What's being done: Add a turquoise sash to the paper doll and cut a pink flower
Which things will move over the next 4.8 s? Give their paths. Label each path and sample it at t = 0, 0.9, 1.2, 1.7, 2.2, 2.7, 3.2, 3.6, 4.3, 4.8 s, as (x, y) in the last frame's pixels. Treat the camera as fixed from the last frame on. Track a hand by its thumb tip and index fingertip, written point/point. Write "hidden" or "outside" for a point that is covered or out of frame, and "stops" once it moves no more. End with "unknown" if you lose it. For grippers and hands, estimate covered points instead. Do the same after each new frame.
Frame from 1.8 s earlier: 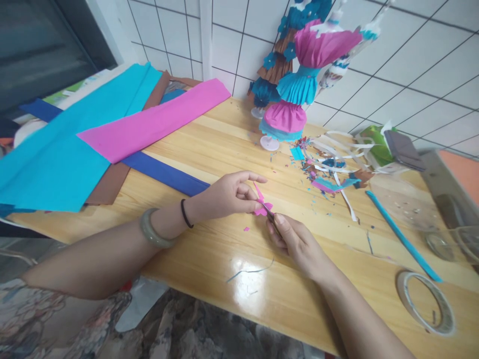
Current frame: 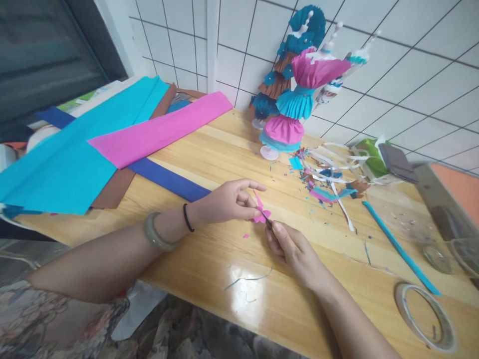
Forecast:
left hand: (263, 216)/(267, 192) (263, 217)/(266, 194) (265, 218)/(265, 195) (268, 217)/(265, 199) (269, 217)/(266, 202) (269, 216)/(266, 202) (269, 216)/(266, 202) (270, 216)/(266, 200) (269, 219)/(268, 204) (270, 220)/(268, 205)

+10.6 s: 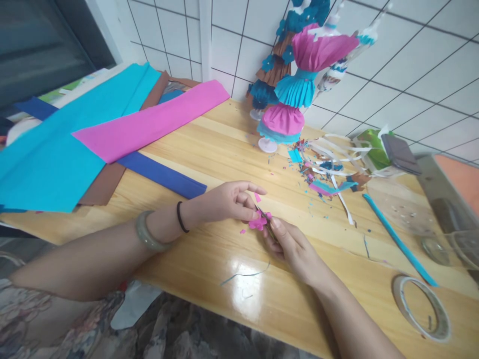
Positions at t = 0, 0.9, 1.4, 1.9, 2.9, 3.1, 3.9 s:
small thread snips: (267, 220) (265, 222) (265, 223) (265, 224) (267, 219) (265, 222) (258, 230)
small pink paper flower cutout: (257, 221) (256, 225) (256, 225) (255, 226) (251, 222) (250, 224) (250, 232)
left hand: (261, 219)/(267, 196) (260, 222)/(268, 201) (260, 223)/(268, 201) (259, 224)/(267, 201) (257, 223)/(265, 193) (257, 227)/(267, 191) (256, 238)/(273, 199)
right hand: (272, 219)/(267, 241) (269, 221)/(269, 245) (269, 223)/(269, 246) (269, 223)/(270, 247) (273, 221)/(269, 242) (271, 226)/(277, 247) (263, 236)/(270, 252)

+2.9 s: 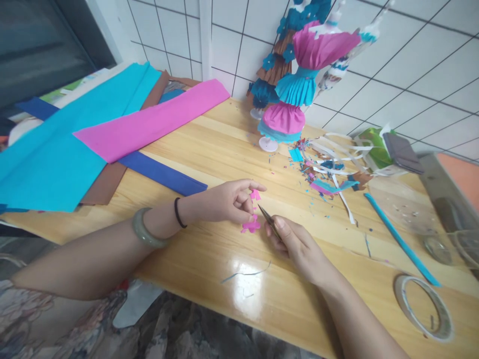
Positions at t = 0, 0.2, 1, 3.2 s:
small thread snips: (268, 218) (266, 221) (259, 229) (303, 200)
small pink paper flower cutout: (251, 221) (251, 223) (251, 231) (253, 200)
left hand: (258, 222)/(266, 192) (258, 226)/(267, 191) (256, 238)/(273, 198) (258, 207)/(255, 178)
right hand: (274, 221)/(270, 242) (272, 225)/(277, 246) (264, 235)/(270, 251) unknown

